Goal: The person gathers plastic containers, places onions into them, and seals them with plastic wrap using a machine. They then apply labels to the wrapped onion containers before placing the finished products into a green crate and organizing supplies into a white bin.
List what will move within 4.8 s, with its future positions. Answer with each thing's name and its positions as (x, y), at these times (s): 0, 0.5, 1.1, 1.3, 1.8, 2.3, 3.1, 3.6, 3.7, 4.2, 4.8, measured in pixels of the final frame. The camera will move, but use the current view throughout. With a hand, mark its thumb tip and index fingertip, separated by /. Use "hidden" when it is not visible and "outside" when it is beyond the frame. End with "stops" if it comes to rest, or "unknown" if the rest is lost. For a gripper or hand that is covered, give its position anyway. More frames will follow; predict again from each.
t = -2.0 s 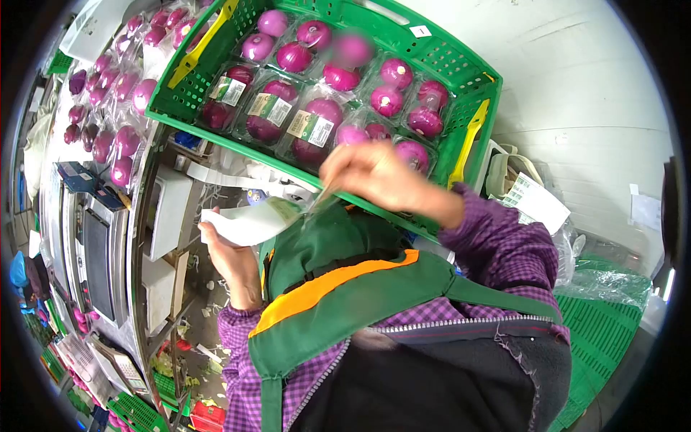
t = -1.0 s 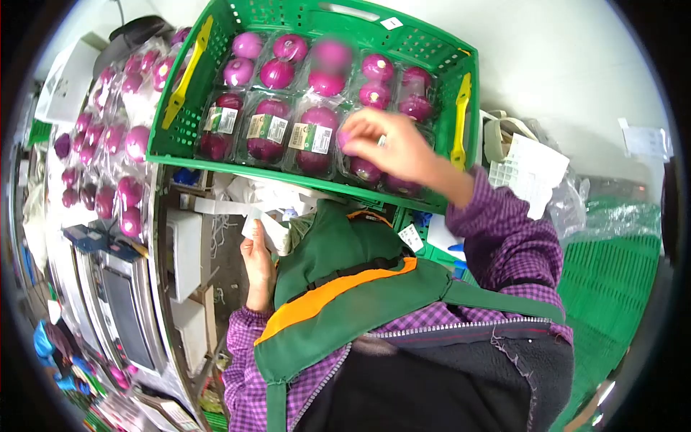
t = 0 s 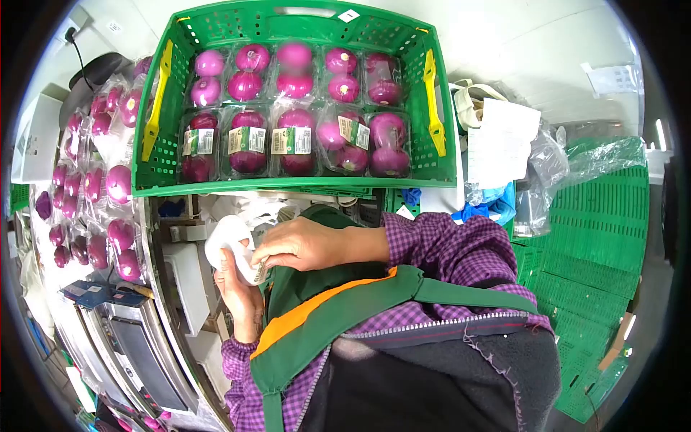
white label backing strip: (234, 246) (270, 242) (323, 262) (325, 266) (311, 253) (256, 246) (199, 257) (250, 244) (245, 242) (222, 233) (279, 225)
green and white product label: (260, 270) (299, 256) (395, 135) (392, 135) stops
green and white product label: hidden hidden hidden hidden hidden (275, 232) (199, 80) (205, 80) stops
green and white product label: hidden hidden hidden hidden hidden hidden hidden hidden hidden (252, 233) (245, 62)
left hand: (219, 252)/(234, 239) (250, 240)/(261, 229) (299, 260)/(318, 255) (301, 273)/(323, 258) (302, 261)/(311, 255) (250, 252)/(259, 235) (191, 263)/(208, 252) (260, 260)/(274, 256) (246, 255)/(259, 248) (217, 244)/(224, 227) (263, 232)/(277, 214)
right hand: (271, 269)/(253, 258) (306, 253)/(297, 254) (389, 135)/(379, 126) (386, 129)/(373, 119) (407, 144)/(408, 141) (295, 258)/(275, 253) (187, 77)/(179, 73) (208, 69)/(190, 73) (201, 72)/(183, 74) (257, 227)/(248, 227) (243, 64)/(229, 55)

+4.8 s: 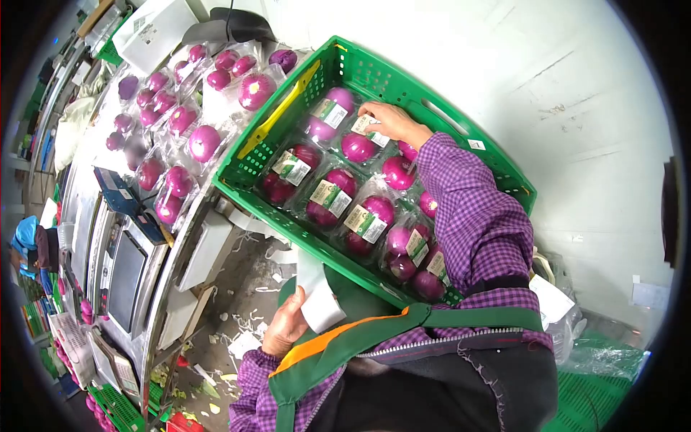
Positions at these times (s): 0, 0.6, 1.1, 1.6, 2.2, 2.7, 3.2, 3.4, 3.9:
white label backing strip: (316, 294) (311, 286) (286, 286) (302, 286) (302, 281) (317, 302) (314, 295) (300, 287) (312, 291)
green and white product label: hidden hidden (307, 308) (322, 305) (321, 269) (409, 160) stops
left hand: (302, 295)/(319, 282) (292, 283)/(310, 283) (271, 279)/(292, 269) (281, 275)/(303, 267) (272, 276)/(291, 266) (291, 296)/(324, 304) (299, 300)/(312, 297) (280, 285)/(296, 276) (288, 284)/(304, 274)
right hand: (368, 129)/(363, 112) (387, 138)/(369, 119) (312, 307)/(299, 300) (331, 303)/(317, 293) (346, 299)/(341, 294) (404, 161)/(397, 145) (392, 195)/(378, 173) (335, 310)/(317, 296) (345, 311)/(338, 308)

